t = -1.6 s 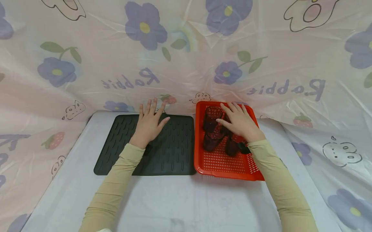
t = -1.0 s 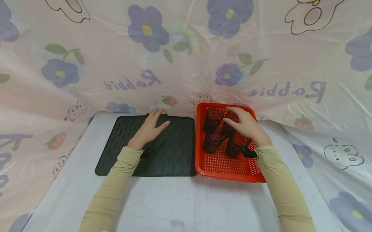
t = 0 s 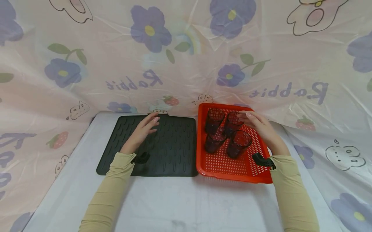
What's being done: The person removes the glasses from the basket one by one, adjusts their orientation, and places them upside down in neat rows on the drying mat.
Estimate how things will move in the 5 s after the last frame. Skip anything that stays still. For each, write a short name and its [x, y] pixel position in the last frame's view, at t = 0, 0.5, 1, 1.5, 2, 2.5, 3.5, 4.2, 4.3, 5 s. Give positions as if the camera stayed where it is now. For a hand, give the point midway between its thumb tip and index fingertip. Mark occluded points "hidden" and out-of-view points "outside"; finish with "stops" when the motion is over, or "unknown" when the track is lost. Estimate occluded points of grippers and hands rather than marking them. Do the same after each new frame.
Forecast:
left hand: [159, 115] [155, 114] [152, 116] [151, 118] [151, 120] [152, 122] [153, 123] [154, 123] stops
right hand: [245, 113] [251, 119] [252, 123] [248, 126] [243, 131] [241, 140] [241, 141] [242, 139] [242, 139] [244, 135]

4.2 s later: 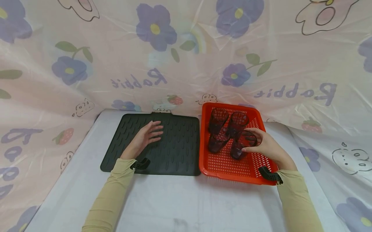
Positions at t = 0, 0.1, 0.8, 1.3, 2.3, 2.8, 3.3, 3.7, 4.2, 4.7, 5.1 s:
dark translucent glass: [243, 145] [244, 145] [244, 142] [239, 136] [212, 133] [200, 131] [193, 130] [192, 132] [190, 132] [186, 131] [183, 131]
left hand: [157, 122] [158, 122] [160, 122] [162, 122] [171, 127] [175, 130] [180, 132] [184, 136] [183, 137] [178, 133] [174, 128]
right hand: [246, 139] [246, 139] [248, 136] [243, 129] [219, 123] [208, 123] [202, 124] [201, 125] [201, 125] [201, 129] [199, 131]

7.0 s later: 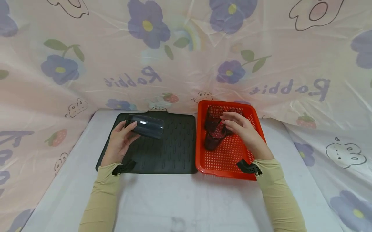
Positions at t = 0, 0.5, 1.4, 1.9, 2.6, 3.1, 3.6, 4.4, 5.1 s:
dark translucent glass: [145, 126] [130, 130] [116, 134] [112, 133] [113, 131] [115, 130] stops
left hand: [134, 122] [118, 126] [104, 128] [102, 128] [107, 125] [109, 124] [109, 123] stops
right hand: [226, 117] [226, 117] [224, 118] [223, 119] [223, 120] [222, 121] [222, 121] [216, 131] [217, 132]

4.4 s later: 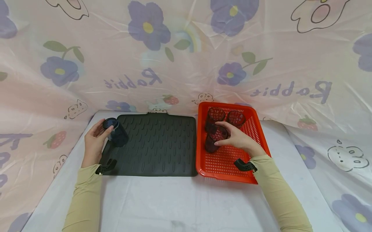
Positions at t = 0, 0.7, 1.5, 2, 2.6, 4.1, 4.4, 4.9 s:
dark translucent glass: [216, 139] [216, 139] [217, 140] [218, 141] [219, 141] [220, 134] [220, 131] [219, 125]
right hand: [217, 133] [218, 134] [218, 135] [220, 136] [220, 135] [226, 126] [227, 123] [228, 117]

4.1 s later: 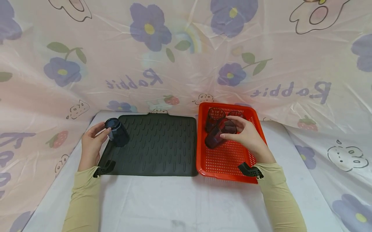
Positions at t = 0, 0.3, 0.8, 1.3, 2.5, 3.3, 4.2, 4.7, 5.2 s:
dark translucent glass: [220, 133] [220, 131] [219, 125] [211, 118] [188, 120] [180, 124] [177, 125] [176, 126] [174, 126]
left hand: [107, 125] [106, 125] [106, 126] [106, 127] [106, 129] [124, 134] [159, 131] [164, 129] [163, 130]
right hand: [226, 126] [227, 123] [228, 117] [223, 110] [200, 112] [192, 116] [191, 117] [189, 117] [188, 119]

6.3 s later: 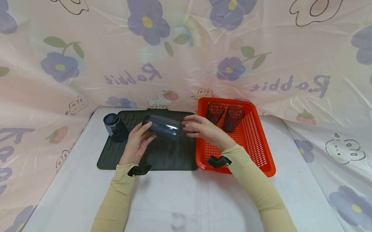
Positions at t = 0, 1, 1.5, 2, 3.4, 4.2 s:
dark translucent glass: [162, 127] [147, 132] [142, 132] [139, 131] [135, 129] [136, 129]
left hand: [150, 122] [135, 126] [130, 125] [128, 124] [130, 122] [133, 122]
right hand: [187, 122] [217, 107] [230, 106] [238, 107] [252, 101] [249, 100]

